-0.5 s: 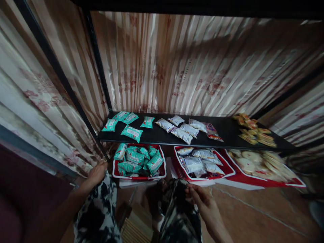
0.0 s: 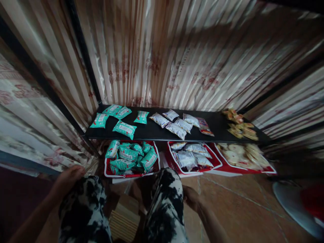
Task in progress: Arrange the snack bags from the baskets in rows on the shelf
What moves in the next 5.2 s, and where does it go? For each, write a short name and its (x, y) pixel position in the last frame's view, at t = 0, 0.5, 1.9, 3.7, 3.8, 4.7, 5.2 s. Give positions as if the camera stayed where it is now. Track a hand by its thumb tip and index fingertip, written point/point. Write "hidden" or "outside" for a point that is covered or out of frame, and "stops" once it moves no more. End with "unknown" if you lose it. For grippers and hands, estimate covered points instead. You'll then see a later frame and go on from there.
teal snack bag: (112, 110) (112, 110) (110, 107) (108, 97) (107, 97) (104, 92) (104, 92)
teal snack bag: (100, 120) (100, 120) (100, 120) (100, 120) (100, 120) (101, 120) (102, 106)
left hand: (85, 168)/(85, 171) (107, 151)/(109, 152) (101, 110)/(102, 111) (104, 107)/(105, 105) (103, 107)/(104, 105) (98, 109)/(100, 109) (94, 100)/(99, 104)
right hand: (175, 185)/(178, 191) (184, 169)/(186, 176) (113, 111)/(111, 112) (112, 99)/(112, 102) (111, 98)/(111, 102) (107, 125)/(100, 116) (104, 104)/(104, 105)

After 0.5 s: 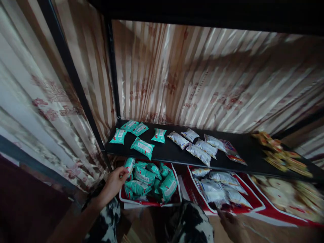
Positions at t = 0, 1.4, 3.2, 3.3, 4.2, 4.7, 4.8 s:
teal snack bag: (130, 126) (128, 123) (127, 114) (126, 114) (123, 109) stops
teal snack bag: (119, 136) (119, 136) (119, 136) (119, 136) (120, 136) (123, 124) (123, 123)
left hand: (127, 173)/(128, 174) (120, 127)/(121, 127) (123, 124)/(123, 121) (122, 123)/(123, 121) (118, 125)/(119, 125) (117, 118)/(120, 121) (120, 119)/(122, 121)
right hand: (215, 208)/(219, 219) (131, 128)/(128, 128) (129, 115)/(129, 118) (129, 115)/(129, 118) (125, 142)/(119, 133) (126, 123)/(124, 122) (126, 122)/(125, 122)

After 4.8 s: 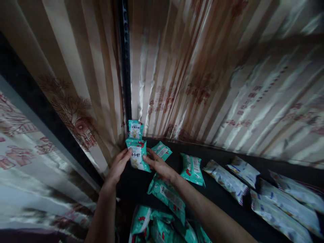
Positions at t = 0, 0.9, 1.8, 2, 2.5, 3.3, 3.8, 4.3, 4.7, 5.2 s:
teal snack bag: (138, 155) (136, 136) stops
teal snack bag: (168, 197) (168, 197) (168, 197) (168, 197) (161, 187) (145, 180) (138, 148) (132, 143) stops
left hand: (133, 149)/(135, 148) (133, 146)/(131, 140) (134, 146)/(132, 141) (143, 157)/(145, 154) (144, 191)/(145, 185) (140, 187)/(135, 175) (133, 162)/(129, 155) (129, 157)/(129, 150) (129, 157)/(128, 150) (131, 159)/(131, 153)
right hand: (142, 155)/(140, 150) (138, 142)/(141, 139) (140, 145)/(144, 139) (159, 169)/(158, 160) (171, 210)/(168, 187) (146, 194)/(145, 187) (138, 155)/(138, 153) unknown

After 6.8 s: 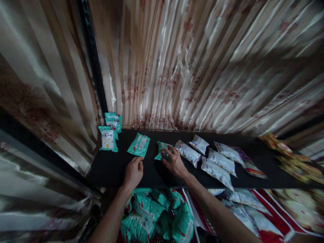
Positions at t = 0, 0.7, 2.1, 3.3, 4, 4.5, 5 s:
teal snack bag: (164, 151) (130, 158) (104, 145) stops
teal snack bag: (147, 207) (147, 207) (147, 207) (147, 207) (147, 207) (147, 207) (149, 220)
left hand: (141, 163)/(145, 160) (124, 165)/(121, 155) (106, 159)/(102, 150) (128, 193)/(134, 188) (138, 214)/(140, 206) (142, 224)/(141, 214) outside/(140, 233)
right hand: (164, 158)/(162, 151) (134, 147)/(132, 148) (105, 152)/(111, 145) (157, 217)/(154, 211) outside/(174, 238) outside outside/(159, 240)

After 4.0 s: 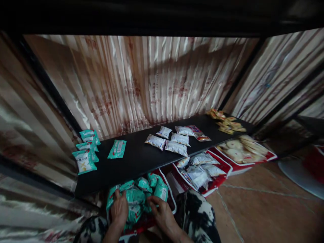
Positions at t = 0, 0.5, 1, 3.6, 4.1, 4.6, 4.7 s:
teal snack bag: (135, 196) (135, 196) (132, 202) (83, 171) (77, 172) stops
left hand: (121, 202)/(125, 196) (125, 206)/(125, 200) (121, 219)/(120, 209) (83, 192)/(79, 180) (82, 190)/(79, 181) (118, 216)/(125, 210) (122, 219)/(128, 210)
right hand: (150, 203)/(146, 203) (149, 205)/(147, 208) (133, 207)/(132, 206) (82, 177)/(85, 167) (94, 182)/(95, 174) (147, 206)/(145, 201) (149, 205)/(147, 200)

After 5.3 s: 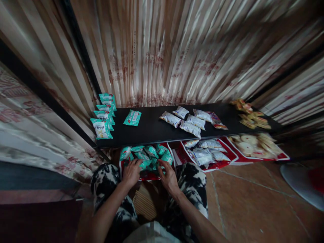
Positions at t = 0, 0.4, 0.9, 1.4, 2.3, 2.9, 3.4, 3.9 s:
teal snack bag: (143, 161) (139, 161) (141, 157) (145, 150) (122, 145) (123, 139) (121, 130) (130, 114)
left hand: (138, 168)/(142, 161) (133, 158)/(132, 150) (139, 153)/(135, 153) (129, 157)/(129, 154) (116, 153)/(113, 149) (118, 146)/(112, 139) (119, 136)/(113, 129) (127, 118)/(125, 113)
right hand: (159, 166)/(157, 161) (146, 170)/(150, 155) (139, 168)/(143, 154) (142, 153)/(143, 148) (118, 148)/(121, 141) (119, 139)/(121, 134) (119, 129)/(120, 125) unknown

